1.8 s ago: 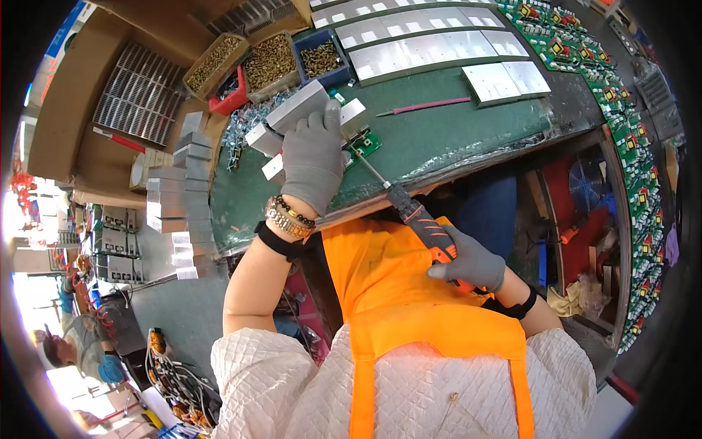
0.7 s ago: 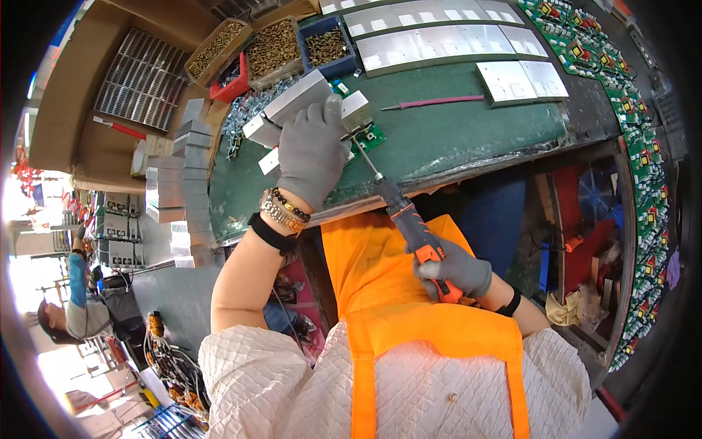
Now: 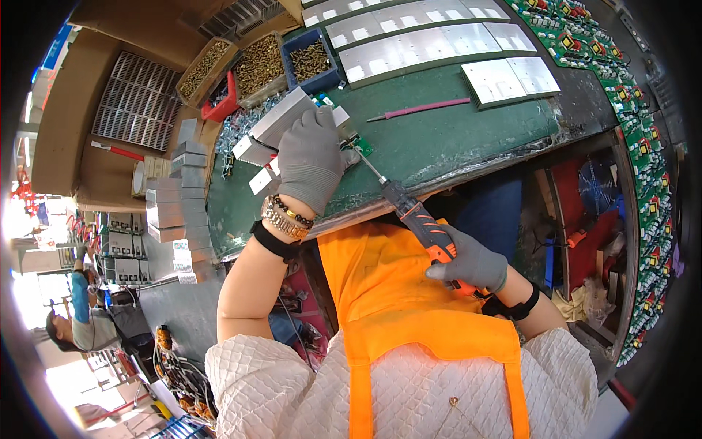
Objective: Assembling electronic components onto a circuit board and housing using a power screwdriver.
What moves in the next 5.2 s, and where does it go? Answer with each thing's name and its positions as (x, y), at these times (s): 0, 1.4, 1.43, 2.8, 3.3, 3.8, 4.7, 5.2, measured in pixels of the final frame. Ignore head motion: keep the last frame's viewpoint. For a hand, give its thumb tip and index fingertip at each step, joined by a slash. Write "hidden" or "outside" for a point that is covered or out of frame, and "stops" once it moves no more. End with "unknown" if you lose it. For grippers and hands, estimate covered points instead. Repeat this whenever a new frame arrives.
orange and black power screwdriver: (430, 234) (438, 166) (434, 162) (427, 101) stops
green circuit board with aluminum heat sinks: (296, 132) (244, 191) (249, 195) (323, 142) (305, 157) (299, 155) stops
black wire with yellow tip: hidden hidden hidden hidden hidden hidden (403, 135) (405, 149)
left hand: (347, 154)/(323, 115) (201, 192)/(217, 176) (207, 194)/(223, 177) (277, 198)/(291, 190) (284, 218)/(292, 201) (263, 229)/(265, 214) (303, 34)/(386, 9) (368, 40)/(406, 38)
right hand: (429, 276)/(425, 240) (464, 198)/(457, 157) (461, 189)/(452, 149) (418, 141)/(409, 126) unknown

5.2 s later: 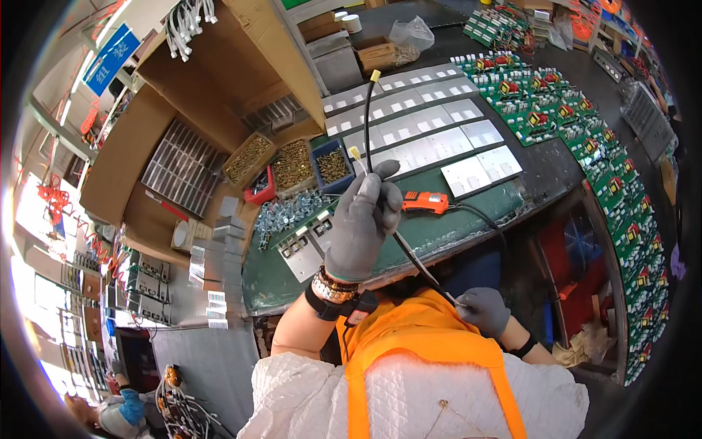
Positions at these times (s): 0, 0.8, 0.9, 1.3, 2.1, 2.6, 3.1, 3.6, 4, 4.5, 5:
black wire with yellow tip: (395, 236) (417, 267) (415, 273) (403, 288) (418, 293) (430, 307) (441, 319) (452, 295) (453, 312) (449, 319) (395, 333)
white wire with yellow tip: (409, 251) (448, 268) (449, 268) (440, 270) (437, 273) (448, 288) (434, 288) (438, 286) (434, 293) (443, 295) (391, 317)
left hand: (369, 174)/(391, 168) (420, 215)/(448, 231) (421, 214)/(453, 232) (426, 219)/(450, 248) (431, 224)/(435, 225) (431, 243)/(424, 256) (420, 251)/(426, 257) (425, 238)/(424, 243) (430, 251)/(430, 250) (433, 254)/(435, 256) (423, 262)/(428, 261)
right hand: (458, 310)/(458, 302) (446, 207)/(434, 199) (441, 213)/(428, 207) (448, 226)/(431, 210) (444, 213)/(443, 206) (427, 247)/(433, 240) (433, 229)/(443, 224) (430, 235)/(439, 231) (428, 245)/(440, 242) (429, 245)/(439, 243) (428, 260)/(440, 249)

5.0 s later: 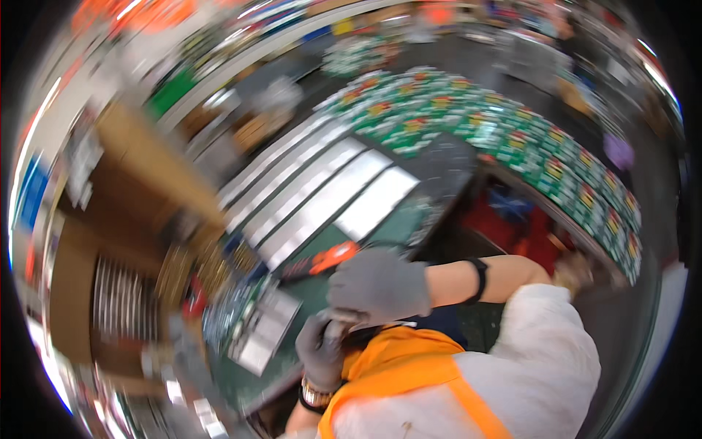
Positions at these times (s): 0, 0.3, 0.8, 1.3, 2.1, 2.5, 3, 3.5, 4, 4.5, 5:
black wire with yellow tip: (349, 387) (319, 405) outside (270, 427) (288, 404) (287, 403) (290, 403) (289, 405) (288, 405) (286, 410) hidden
white wire with yellow tip: (338, 376) (313, 398) (280, 436) (260, 418) hidden hidden hidden hidden hidden hidden (241, 395)
red-handled brush: (131, 346) (131, 346) (131, 346) (131, 338) (130, 314) (127, 314) (122, 318) (119, 320) (114, 339) (131, 338) (137, 335)
left hand: (343, 319)/(348, 316) (295, 385)/(286, 376) (243, 438)/(245, 433) (231, 416)/(236, 411) (251, 378)/(255, 373) (251, 377)/(254, 373) (252, 376)/(255, 372) (251, 377)/(254, 373) (248, 375)/(251, 372) (241, 379)/(248, 376) (202, 377)/(209, 376)
right hand: (342, 318)/(349, 304) (274, 380)/(277, 370) (199, 424)/(202, 414) (138, 351)/(132, 343) (131, 333)/(140, 341) (129, 332)/(140, 337) (128, 342)/(136, 342) (127, 341)/(138, 339) (131, 356)/(136, 345) (136, 364)/(135, 359) (139, 354)/(153, 351)

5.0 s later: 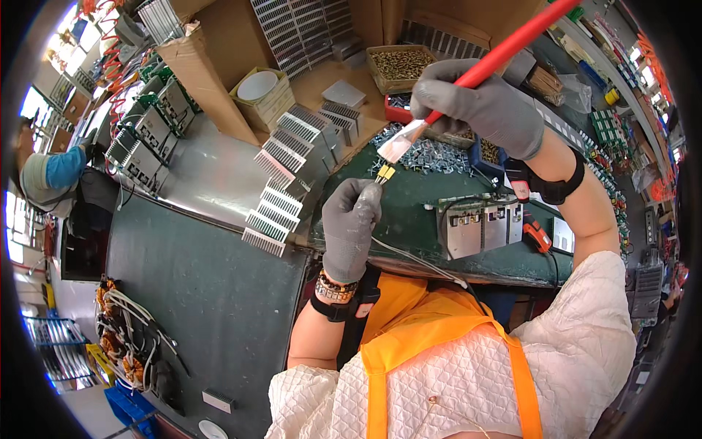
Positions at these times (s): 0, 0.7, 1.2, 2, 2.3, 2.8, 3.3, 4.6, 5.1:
orange and black power screwdriver: (534, 232) (534, 232) (534, 232) (534, 232) (534, 232) (534, 232) (534, 232) (591, 194) (551, 175)
black wire with yellow tip: hidden hidden hidden (398, 311) (390, 309) (396, 305) (392, 207) (425, 142) (425, 142)
white wire with yellow tip: (406, 256) (400, 255) (398, 257) (401, 290) (397, 289) (355, 286) (389, 184) (414, 155) (414, 155)
red-handled brush: (466, 82) (434, 77) (419, 46) (278, 30) (271, 49) stops
left hand: (374, 187)/(379, 194) (364, 183)/(367, 190) (360, 191)/(366, 197) (385, 222)/(385, 223) (382, 220)/(379, 224) (338, 242)/(342, 247) (460, 118)/(452, 114) (401, 70)/(396, 65) (468, 199)/(449, 204)
right hand: (416, 88)/(418, 110) (378, 119)/(387, 135) (370, 59)/(367, 75) (276, 31)/(263, 33) (301, 62)/(295, 59) (416, 39)/(364, 26) (543, 273)/(531, 266) (624, 190)/(613, 180) (529, 196)/(535, 168)

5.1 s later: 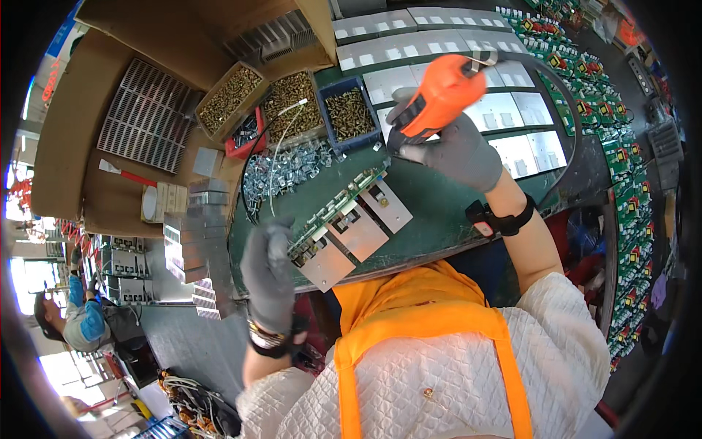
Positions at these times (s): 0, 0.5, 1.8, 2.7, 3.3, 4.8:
orange and black power screwdriver: (430, 105) (490, 116) (507, 409) (546, 183) (554, 238) (570, 194)
small brass screw: hidden hidden (377, 280) (377, 235) (356, 241) (372, 214)
left hand: (285, 232)/(292, 232) (269, 240)/(292, 240) (392, 295)/(383, 276) (255, 128)/(254, 129) (281, 197)/(278, 189) (293, 105)/(287, 98)
right hand: (410, 152)/(400, 111) (434, 148)/(441, 133) (574, 381)/(646, 325) (596, 186)/(586, 95) (631, 244)/(634, 208) (624, 196)/(621, 112)

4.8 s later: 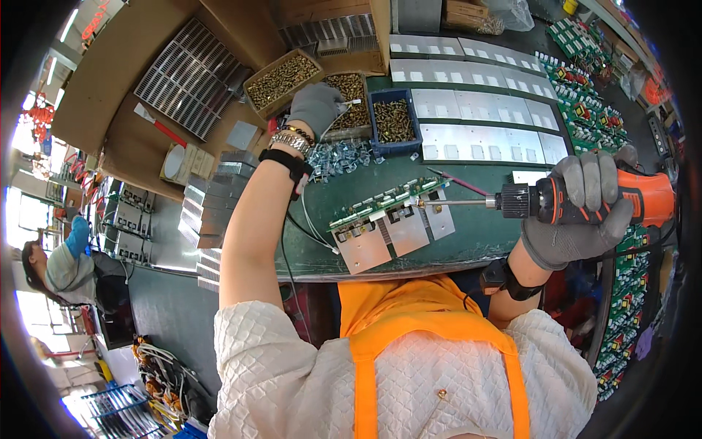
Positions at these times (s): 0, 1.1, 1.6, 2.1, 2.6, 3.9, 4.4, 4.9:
orange and black power screwdriver: (587, 199) (534, 230) (457, 283) (371, 349) (362, 359) (341, 369) (497, 169) (506, 189)
green circuit board with aluminum heat sinks: (393, 225) (393, 225) (393, 225) (393, 225) (393, 225) (393, 225) (397, 222) (401, 208)
black wire with yellow tip: (296, 225) (309, 267) (360, 282) (392, 281) (389, 285) hidden (316, 275) (333, 285)
small brass screw: (422, 203) (364, 261) (343, 258) (340, 257) (332, 263) (319, 271) (370, 236) hidden
left hand: (343, 101)/(339, 95) (307, 215)/(301, 213) (345, 254)/(335, 249) (351, 252)/(341, 248) (355, 250)/(344, 245) (354, 249)/(346, 243) (334, 202)/(327, 219) (359, 232)/(344, 228)
right hand: (625, 210)/(627, 148) (574, 278)/(587, 124) (458, 334)/(474, 194) (385, 383)/(328, 346) (363, 378)/(335, 344) (366, 380)/(288, 318) (482, 178)/(477, 145) (505, 195)/(485, 182)

